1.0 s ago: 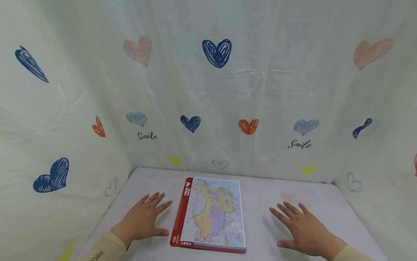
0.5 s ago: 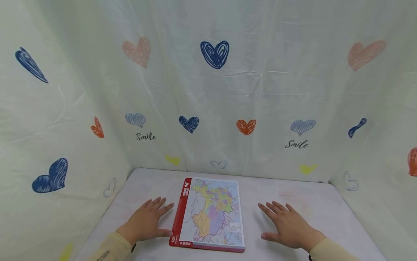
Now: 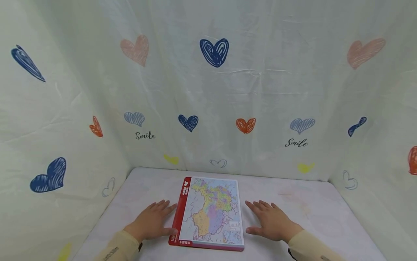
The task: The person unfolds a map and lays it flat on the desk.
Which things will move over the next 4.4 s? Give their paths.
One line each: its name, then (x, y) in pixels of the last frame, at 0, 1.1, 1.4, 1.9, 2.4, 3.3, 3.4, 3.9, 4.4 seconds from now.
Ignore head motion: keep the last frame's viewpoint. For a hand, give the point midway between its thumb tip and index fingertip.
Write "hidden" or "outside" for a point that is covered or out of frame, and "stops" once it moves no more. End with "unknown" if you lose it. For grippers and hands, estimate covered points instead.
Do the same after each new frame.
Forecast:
left hand: (173, 223) (181, 221) (180, 217) (178, 214) (178, 214) (178, 216) (178, 216) (176, 217) (172, 218)

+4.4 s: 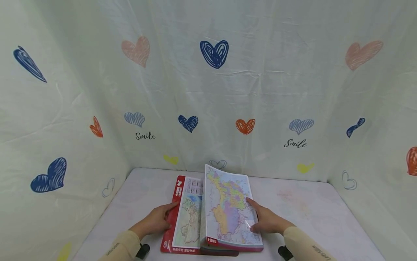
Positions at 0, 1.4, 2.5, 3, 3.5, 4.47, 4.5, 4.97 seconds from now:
red-edged folding map: (213, 212) (221, 210) (226, 211) (229, 212) (232, 212) (234, 215) stops
left hand: (172, 218) (165, 218) (155, 219) (151, 219) (148, 219) (143, 219) stops
right hand: (248, 216) (268, 215) (286, 217) (295, 218) (303, 221) (314, 225) stops

